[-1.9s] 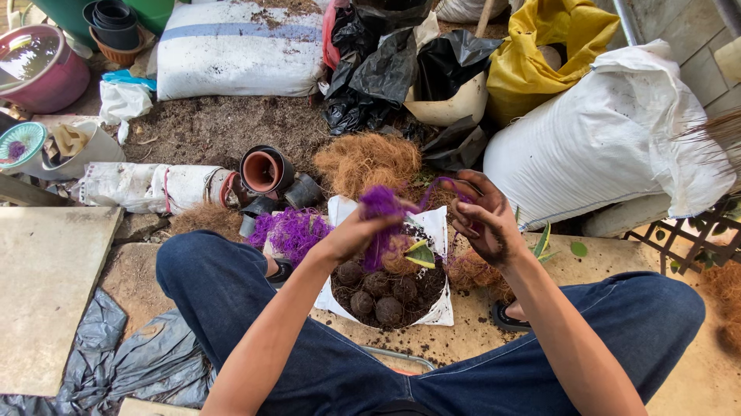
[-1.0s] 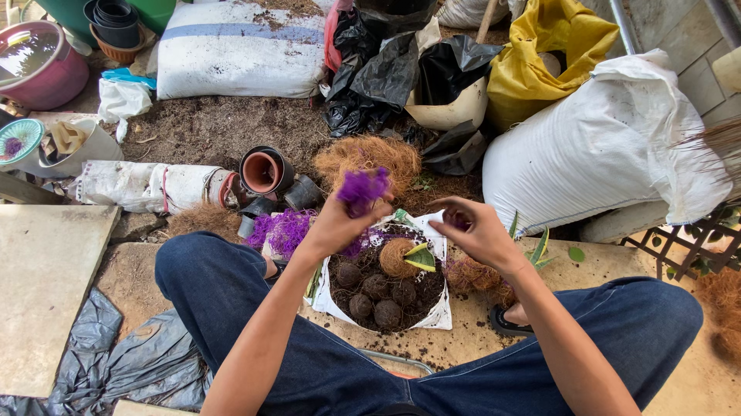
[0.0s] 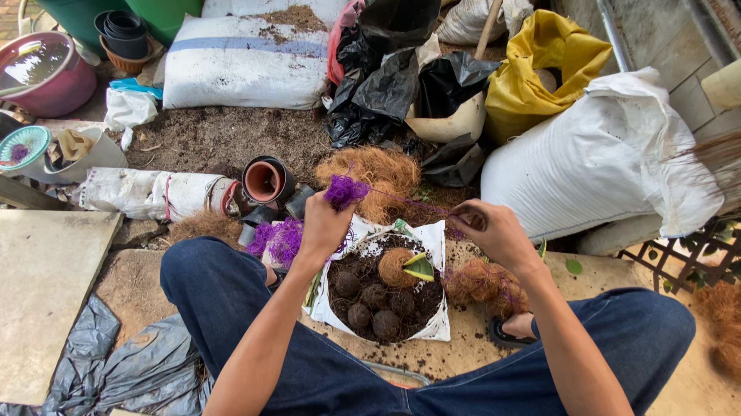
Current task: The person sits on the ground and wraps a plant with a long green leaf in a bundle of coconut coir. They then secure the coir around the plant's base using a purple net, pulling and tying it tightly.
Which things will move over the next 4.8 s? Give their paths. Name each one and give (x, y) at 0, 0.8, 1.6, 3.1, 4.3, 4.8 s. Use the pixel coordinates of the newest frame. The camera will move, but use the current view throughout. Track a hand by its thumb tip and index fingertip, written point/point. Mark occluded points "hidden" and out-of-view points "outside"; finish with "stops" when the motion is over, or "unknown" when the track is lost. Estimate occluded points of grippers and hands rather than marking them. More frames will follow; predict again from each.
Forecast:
tangled purple net bundle: (345, 192) (323, 194) (314, 190) (365, 218) (354, 206) (349, 201)
thin purple net strand: (417, 205) (423, 213) (432, 202) (446, 215) (422, 209) (452, 198)
left hand: (354, 198)/(352, 202) (343, 178)/(344, 183) (330, 178)/(327, 187) (386, 237)/(378, 231) (381, 204)/(375, 212) (369, 203)/(369, 208)
right hand: (453, 223)/(452, 214) (456, 216)/(456, 209) (462, 218)/(463, 210) (465, 208)/(464, 202) (449, 217)/(443, 214) (488, 191)/(497, 181)

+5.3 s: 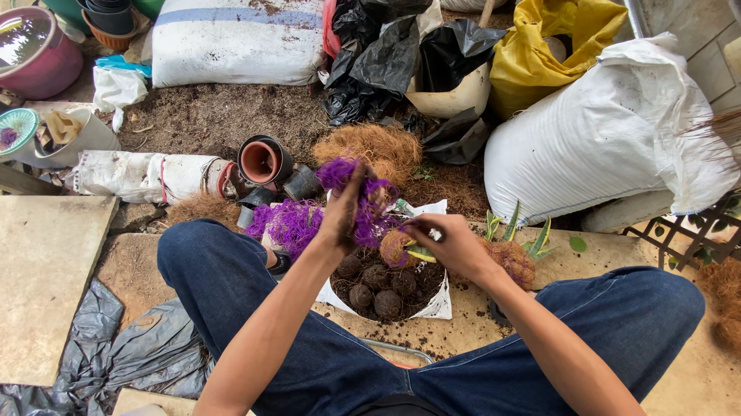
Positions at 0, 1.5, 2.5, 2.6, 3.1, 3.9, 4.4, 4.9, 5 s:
tangled purple net bundle: (353, 191) (370, 192) (344, 179) (329, 174) (319, 178) (391, 199) (404, 213) (389, 209) (385, 212)
thin purple net strand: hidden hidden (442, 179) (445, 167) (470, 189) hidden hidden hidden hidden
left hand: (362, 163)/(374, 180) (374, 191)/(377, 185) (370, 177)/(359, 180) (352, 170)/(353, 174) (337, 164)/(337, 165) (390, 209)/(398, 195) (408, 205)/(409, 200) (393, 209)/(394, 196) (394, 203)/(397, 202)
right hand: (410, 235)/(402, 230) (425, 221)/(428, 183) (481, 179)/(476, 180) (508, 170)/(500, 173) (486, 175)/(482, 173) (443, 191)/(443, 186) (459, 188)/(445, 216) (462, 184)/(456, 219) (455, 190)/(454, 227)

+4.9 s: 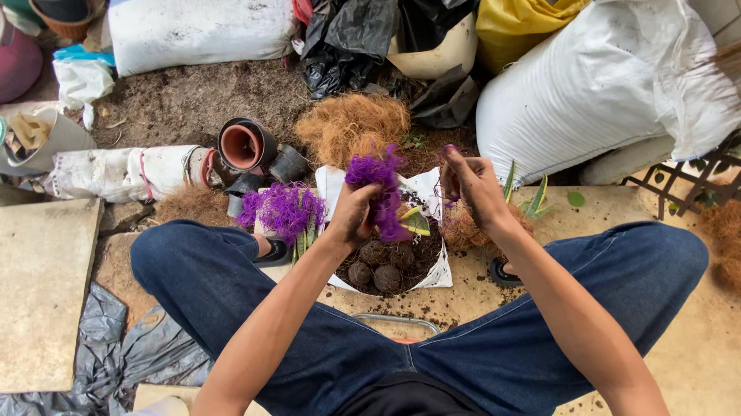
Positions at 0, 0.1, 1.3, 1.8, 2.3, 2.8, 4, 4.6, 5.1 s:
tangled purple net bundle: (377, 185) (374, 189) (310, 159) (343, 169) (368, 179) (365, 190) (303, 160) (350, 182) (315, 167)
thin purple net strand: hidden hidden (417, 154) (416, 164) (414, 174) hidden hidden hidden (380, 186)
left hand: (381, 184)/(382, 170) (382, 178)/(386, 176) (339, 148)/(327, 146) (377, 171)/(368, 162) (395, 182)/(395, 172) (381, 192)/(389, 188) (316, 143)/(329, 151) (361, 165)/(372, 162) (333, 151)/(340, 159)
right hand: (451, 150)/(449, 188) (445, 157)/(447, 197) (451, 167)/(463, 162) (423, 192)/(423, 156) (432, 177)/(428, 177) (428, 176)/(430, 149) (461, 147)/(458, 167) (397, 215)/(393, 197) (411, 188)/(410, 189)

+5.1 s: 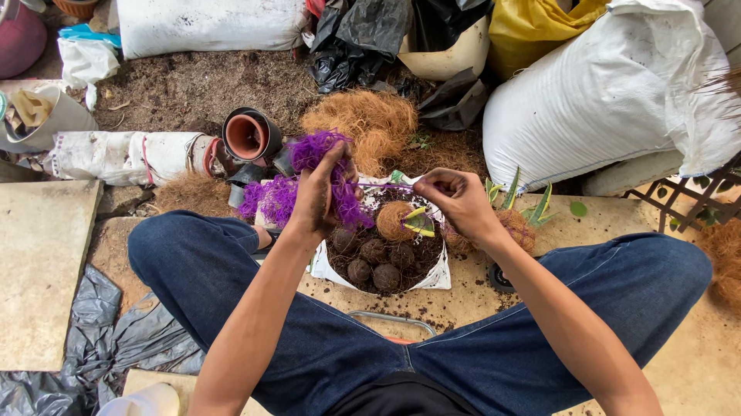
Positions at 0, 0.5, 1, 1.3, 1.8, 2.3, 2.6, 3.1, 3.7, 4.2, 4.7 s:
tangled purple net bundle: (324, 162) (360, 182) (327, 166) (308, 170) (278, 175) (250, 150) (226, 166) (288, 203) stops
thin purple net strand: (387, 185) (432, 172) (423, 150) (438, 141) (452, 125) (419, 125) (420, 126) (437, 145) (412, 177) (397, 167) (417, 170)
left hand: (342, 147)/(348, 155) (389, 181)/(389, 183) (344, 149)/(348, 161) (320, 144)/(333, 153) (290, 138)/(292, 155) (269, 143)/(275, 165) (230, 136)/(233, 139) (270, 171)/(254, 155) (400, 187)/(402, 186) (357, 169)/(359, 161) (388, 202)/(375, 161)
right hand: (418, 189)/(416, 190) (460, 169)/(454, 178) (501, 144)/(489, 143) (527, 137)/(514, 111) (543, 124)/(533, 85) (519, 127)/(505, 128) (510, 127)/(494, 127) (460, 158)/(450, 152) (428, 186)/(420, 177) (444, 171)/(441, 165) (436, 177)/(436, 174)

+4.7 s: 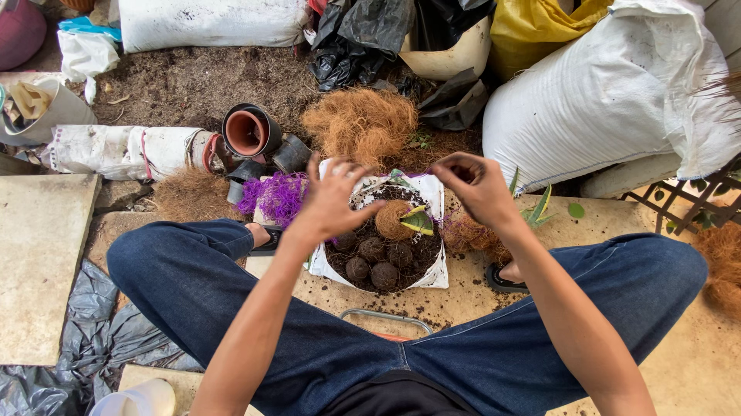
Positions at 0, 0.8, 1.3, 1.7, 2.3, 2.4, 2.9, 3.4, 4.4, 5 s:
thin purple net strand: (417, 169) (420, 165) (408, 157) (429, 153) (430, 153) (428, 152) (428, 163) (424, 162) (409, 175) (408, 171)
left hand: (388, 200)/(375, 158) (392, 172)/(388, 170) (361, 157)/(363, 159) (393, 155)/(407, 152) (397, 169)/(402, 167) (399, 170)/(406, 169) (387, 167)/(387, 185) (386, 168)/(393, 187) (405, 179)/(411, 193) (399, 166)/(418, 178)
right hand: (436, 176)/(436, 173) (448, 165)/(449, 162) (458, 156)/(453, 159) (445, 151)/(438, 163) (444, 158)/(435, 166) (440, 159)/(433, 166) (431, 173)/(430, 175) (431, 172)/(426, 172) (415, 186)/(410, 170) (420, 183)/(419, 169)

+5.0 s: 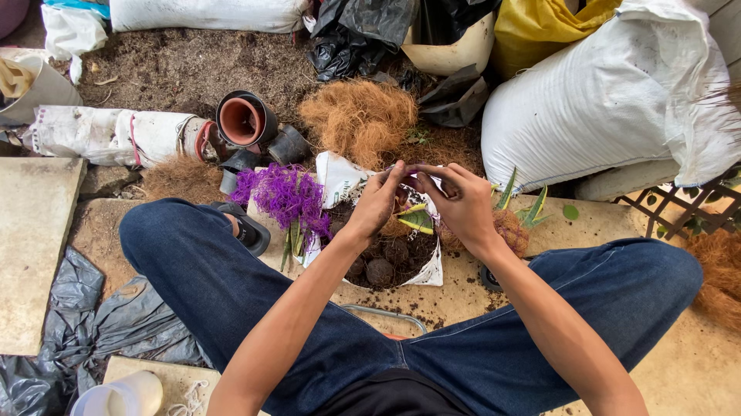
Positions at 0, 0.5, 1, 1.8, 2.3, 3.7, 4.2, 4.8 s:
thin purple net strand: (410, 169) (407, 174) (411, 175) (412, 172) (419, 173) (418, 170) (418, 167) (424, 163)
left hand: (401, 163)/(419, 176) (399, 159)/(422, 166) (408, 167)/(422, 191) (404, 164)/(417, 171) (407, 165)/(409, 179) (419, 180)/(415, 182) (420, 179)/(417, 175) (421, 182)/(417, 175)
right hand: (422, 181)/(421, 168) (421, 185)/(423, 168) (423, 180)/(421, 167) (435, 171)/(438, 165) (432, 178)/(431, 170) (433, 173)/(432, 169) (430, 180)/(428, 170) (442, 168)/(441, 163)

